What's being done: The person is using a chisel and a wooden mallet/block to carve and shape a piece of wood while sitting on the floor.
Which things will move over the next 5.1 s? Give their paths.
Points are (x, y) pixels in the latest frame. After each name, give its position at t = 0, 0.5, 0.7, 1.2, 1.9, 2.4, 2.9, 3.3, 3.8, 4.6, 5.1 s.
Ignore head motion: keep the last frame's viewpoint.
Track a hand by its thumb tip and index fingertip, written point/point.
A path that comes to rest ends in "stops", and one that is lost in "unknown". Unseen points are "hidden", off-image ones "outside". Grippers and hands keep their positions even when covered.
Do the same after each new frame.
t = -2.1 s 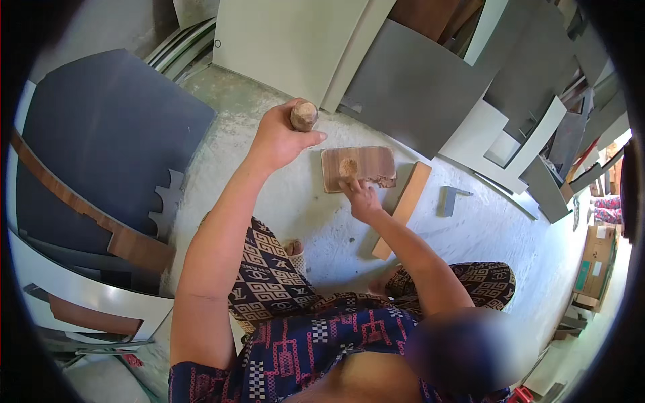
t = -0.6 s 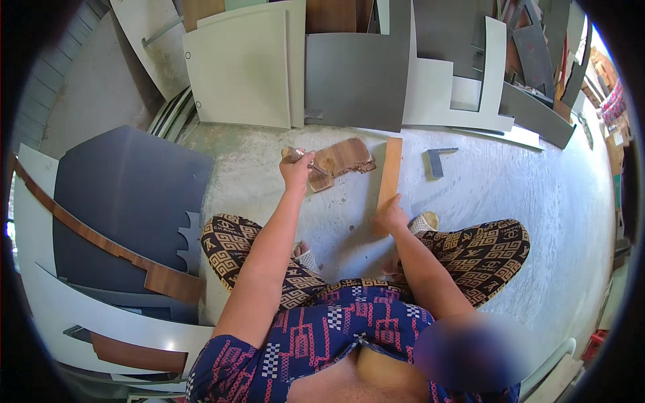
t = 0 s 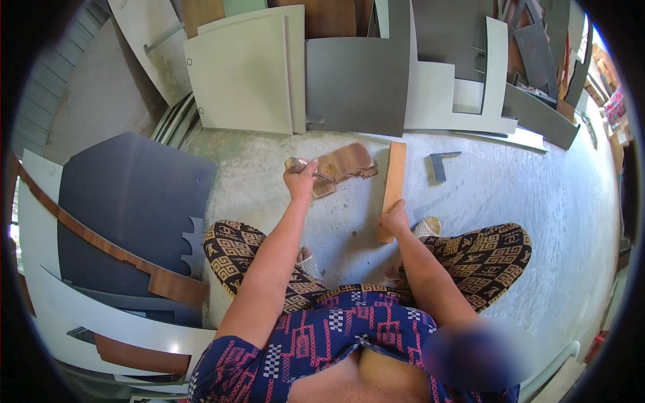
wooden-handled chisel: (304, 168) (309, 162) (310, 161) (312, 159) (318, 155) (301, 161) (289, 171) (304, 157) (310, 158) (327, 154) (328, 154)
long wooden mallet block: (393, 191) (387, 180) (378, 155) (366, 150) (351, 146) (374, 163) (381, 192) (383, 191) (380, 191) (359, 143) (354, 160)
left hand: (313, 159)/(306, 161) (321, 160)/(315, 160) (322, 161)/(317, 161) (322, 163)/(317, 160) (327, 157)/(321, 152) (314, 163)/(309, 160) (294, 158)/(288, 161) (315, 153)/(312, 156) (320, 156)/(317, 159) (338, 157)/(331, 146) (345, 157)/(338, 148)
right hand: (379, 220)/(401, 202) (389, 194)/(384, 192) (401, 199)/(387, 177) (374, 228)/(383, 175) (366, 224)/(380, 172) (382, 213)/(400, 177) (389, 227)/(403, 200) (391, 227)/(403, 199) (389, 229)/(401, 200) (371, 213)/(389, 167) (378, 219)/(390, 181)

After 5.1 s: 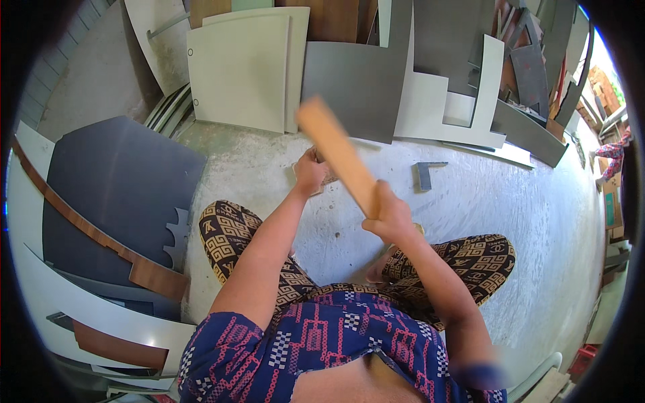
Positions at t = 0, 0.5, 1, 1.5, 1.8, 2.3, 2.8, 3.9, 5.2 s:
wooden-handled chisel: (319, 156) (308, 156) (297, 155) (313, 153) (313, 154) (311, 154) (315, 155) (315, 151) (299, 163)
long wooden mallet block: (345, 163) (331, 175) (370, 179) (370, 194) (370, 194) (368, 178) (364, 156) (367, 168) (360, 172)
left hand: (335, 161)/(329, 151) (329, 161)/(324, 152) (310, 156)/(306, 156) (324, 157)/(319, 152) (323, 158)/(317, 155) (322, 159)/(315, 154) (327, 163)/(322, 154) (326, 158)/(319, 151) (310, 165)/(305, 162)
right hand: (366, 222)/(379, 186) (360, 225)/(369, 186) (374, 215)/(389, 194) (375, 230)/(389, 206) (375, 230)/(389, 205) unknown

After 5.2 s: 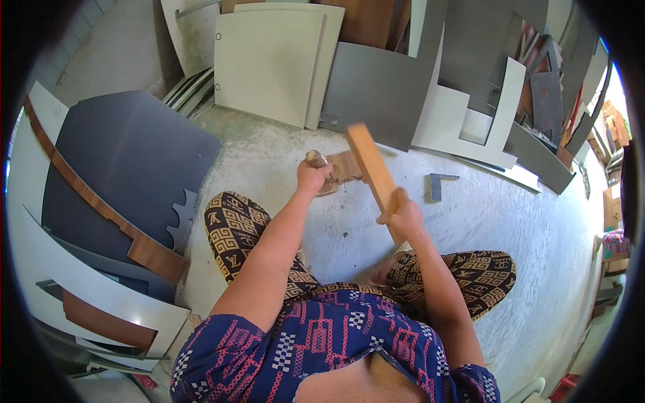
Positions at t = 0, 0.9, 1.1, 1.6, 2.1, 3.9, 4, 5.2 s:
wooden-handled chisel: (317, 161) (315, 161) (317, 159) (323, 162) (315, 150) (303, 121) (301, 122) (257, 118)
long wooden mallet block: (377, 179) (343, 175) (353, 148) (376, 179) (381, 198) (401, 197) (400, 197) (378, 194)
left hand: (328, 165)/(323, 162) (331, 165)/(327, 161) (330, 165)/(325, 163) (332, 173)/(332, 162) (330, 153)/(323, 155) (320, 131)/(311, 121) (318, 133)/(309, 121) (278, 126)/(269, 116)
right hand: (381, 220)/(397, 195) (368, 228)/(378, 189) (367, 218)/(388, 171) (377, 216)/(393, 192) (383, 233)/(399, 209) (387, 219)/(407, 212) (385, 220)/(404, 213) (345, 190)/(346, 191)

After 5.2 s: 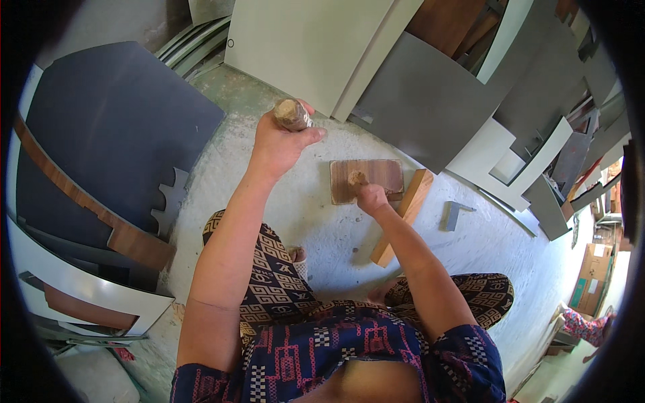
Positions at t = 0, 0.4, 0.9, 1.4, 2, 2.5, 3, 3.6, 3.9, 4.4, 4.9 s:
wooden-handled chisel: (292, 115) (295, 115) (297, 116) (291, 118) (294, 116) (293, 119) (302, 118) (326, 127) (339, 158) (346, 167) (349, 167)
long wooden mallet block: (404, 217) (404, 217) (404, 217) (404, 217) (404, 217) (404, 217) (404, 217) (402, 220) (406, 218) (447, 232) (472, 245)
left hand: (321, 134)/(310, 115) (321, 133)/(310, 116) (322, 134)/(310, 119) (316, 134)/(307, 117) (317, 133)/(308, 116) (317, 135)/(309, 119) (322, 136)/(315, 120) (344, 139)/(330, 133) (356, 164)/(345, 161) (360, 174)/(353, 163) (364, 179)/(358, 170)
right hand: (359, 195)/(359, 195) (359, 190)/(360, 189) (363, 195)/(362, 194) (351, 195)/(353, 196) (369, 206)/(368, 203) (354, 198)/(354, 196) (370, 197)/(367, 183) (385, 227)/(414, 218) (381, 239)/(400, 228) (428, 248)/(426, 232) (436, 282)/(451, 255)

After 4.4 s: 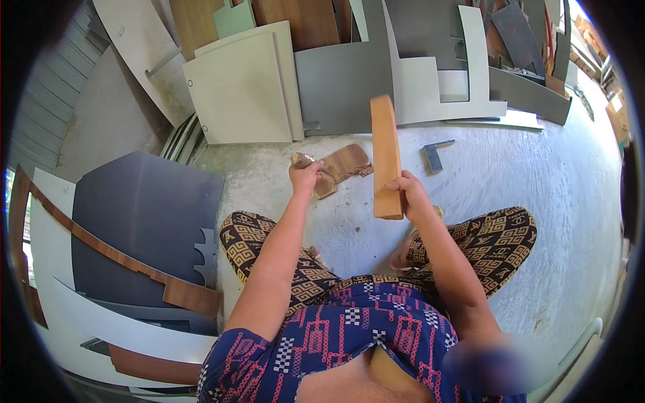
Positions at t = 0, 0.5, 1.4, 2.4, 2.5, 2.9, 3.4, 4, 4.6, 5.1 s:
wooden-handled chisel: (307, 163) (314, 163) (335, 155) (264, 153) (278, 146) (279, 150) (277, 154) (282, 153) (279, 170) (283, 205)
long wooden mallet block: (387, 159) (384, 147) (372, 162) (383, 172) (383, 172) (383, 172) (383, 172) (383, 172) (375, 191) (377, 192)
left hand: (320, 162)/(313, 158) (329, 166)/(322, 162) (348, 158)/(343, 154) (281, 150)/(271, 144) (292, 146)/(282, 139) (295, 150)/(286, 143) (297, 152)/(287, 144) (298, 150)/(289, 143) (300, 171)/(288, 166) (299, 211)/(286, 201)
right hand: (391, 185)/(389, 176) (392, 201)/(401, 174) (388, 203)/(400, 190) (458, 290)/(458, 264) outside/(497, 379) outside/(520, 360) (498, 393)/(508, 353) (336, 207)/(333, 192) (361, 208)/(372, 212) (364, 208)/(372, 206)

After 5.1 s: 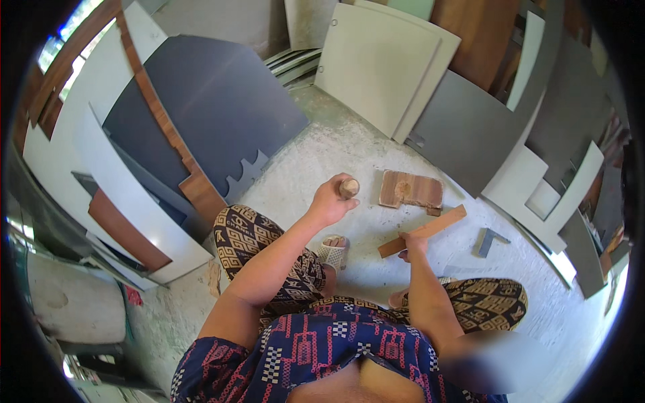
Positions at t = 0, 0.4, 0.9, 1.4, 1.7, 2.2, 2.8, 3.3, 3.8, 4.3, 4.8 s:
wooden-handled chisel: (349, 188) (373, 197) (418, 222) (499, 187) (503, 211) (508, 212) (504, 210) (499, 203) (495, 202) (490, 200) (488, 199)
notched brown wood piece: (411, 190) (411, 190) (411, 190) (411, 190) (411, 190) (406, 187) (405, 186) (405, 186) (394, 187) (392, 180) (390, 178)
left hand: (358, 203)/(354, 187) (374, 204)/(380, 190) (432, 231)/(435, 207) (386, 161)/(389, 149) (379, 197)/(379, 194) (391, 199)/(391, 195) (391, 193)/(391, 191) (393, 199)/(394, 195) (381, 183)/(379, 182) (376, 183)/(377, 175) (371, 197)/(375, 184)
right hand: (403, 235)/(409, 238) (391, 185)/(387, 190) (420, 231)/(428, 200) (498, 214)/(498, 172) (491, 227)/(494, 201) (497, 228)/(498, 207) (495, 226)/(496, 205) (488, 221)/(490, 198) (483, 223)/(486, 196) (475, 222)/(480, 194) (474, 221)/(478, 196)

